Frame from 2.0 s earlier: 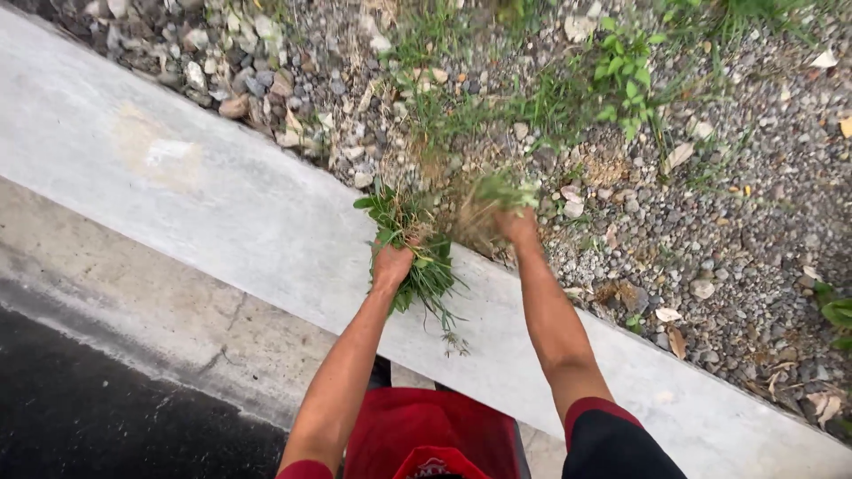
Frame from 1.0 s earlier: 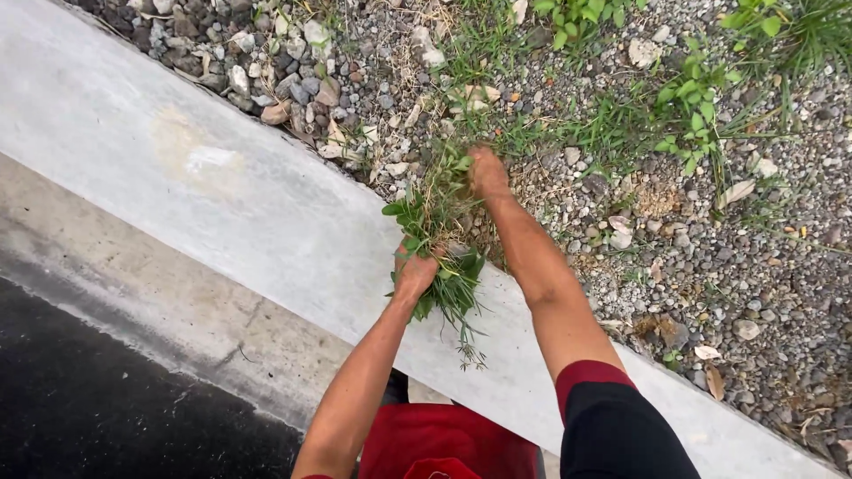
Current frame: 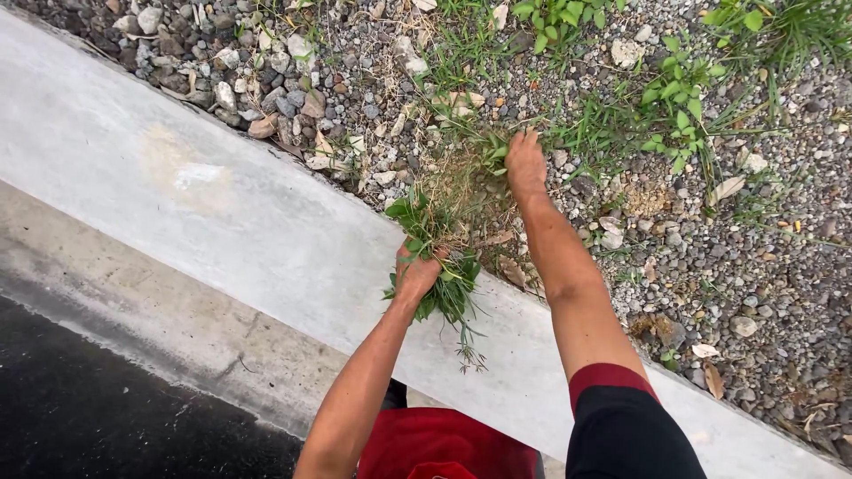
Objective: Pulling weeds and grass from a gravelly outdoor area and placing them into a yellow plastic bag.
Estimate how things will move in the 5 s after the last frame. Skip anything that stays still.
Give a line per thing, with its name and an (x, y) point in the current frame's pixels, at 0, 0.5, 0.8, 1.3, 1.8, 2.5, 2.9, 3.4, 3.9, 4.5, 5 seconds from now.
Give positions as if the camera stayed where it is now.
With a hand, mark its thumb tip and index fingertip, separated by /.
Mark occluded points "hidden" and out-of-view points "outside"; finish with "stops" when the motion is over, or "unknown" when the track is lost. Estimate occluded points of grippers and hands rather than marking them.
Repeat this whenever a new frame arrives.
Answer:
large bundle of weeds and grass: (435, 250) (428, 255) (413, 249) (451, 250) (453, 254) (268, 228) (421, 226) (451, 228) (468, 229) (459, 229) (442, 227)
leafy weed clump with roots: (487, 160) (469, 200) (597, 139) (542, 215) hidden hidden hidden hidden hidden hidden hidden
low spreading grass clump: (599, 129) (599, 129) (599, 129) (599, 129) (599, 129) (599, 129) (599, 129) (594, 136) (584, 140) (576, 146) (563, 132)
left hand: (446, 250)/(433, 238) (436, 248)/(422, 239) (417, 240)/(405, 232) (465, 241)/(452, 234) (477, 253)/(468, 240) (274, 219)/(274, 201) (416, 232)/(418, 230) (450, 234)/(446, 228) (481, 243)/(472, 232) (478, 244)/(468, 236) (457, 243)/(452, 236)
right hand: (524, 156)/(523, 139) (482, 193)/(477, 187) (582, 152)/(576, 147) (554, 228)/(540, 220) (480, 281)/(466, 270) (564, 209)/(573, 194) (614, 147)/(624, 128) (615, 149)/(616, 155) (585, 163)/(593, 159) (567, 149)/(581, 132) (576, 152)/(583, 135)

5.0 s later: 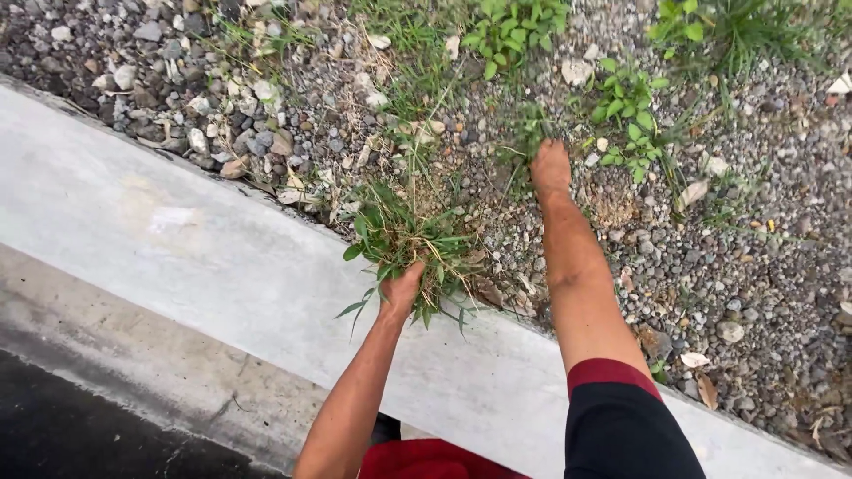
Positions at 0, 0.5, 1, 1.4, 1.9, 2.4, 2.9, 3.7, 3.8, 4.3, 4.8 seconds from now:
large bundle of weeds and grass: (407, 245) (386, 258) (355, 282) (366, 262) (333, 265) (317, 198) (336, 174) (324, 168) (320, 167) (325, 169) (321, 174)
low spreading grass clump: (527, 144) (546, 177) (557, 246) (506, 268) hidden hidden hidden hidden hidden hidden hidden
left hand: (423, 259)/(418, 253) (401, 268)/(393, 255) (367, 279)/(356, 265) (384, 271)/(376, 259) (359, 260)/(371, 251) (288, 192)/(304, 179) (312, 159)/(331, 153) (336, 172)/(330, 160) (333, 171)/(325, 157) (313, 163)/(326, 158) (316, 172)/(325, 167)
right hand: (544, 162)/(550, 145) (542, 188)/(548, 192) (536, 252)/(530, 251) (481, 283)/(482, 267) (333, 332)/(334, 309) (424, 194)/(438, 183) (421, 139)/(443, 134) (417, 109)/(427, 95) (413, 115)/(421, 94) (419, 117)/(419, 118) (415, 109)/(406, 112)

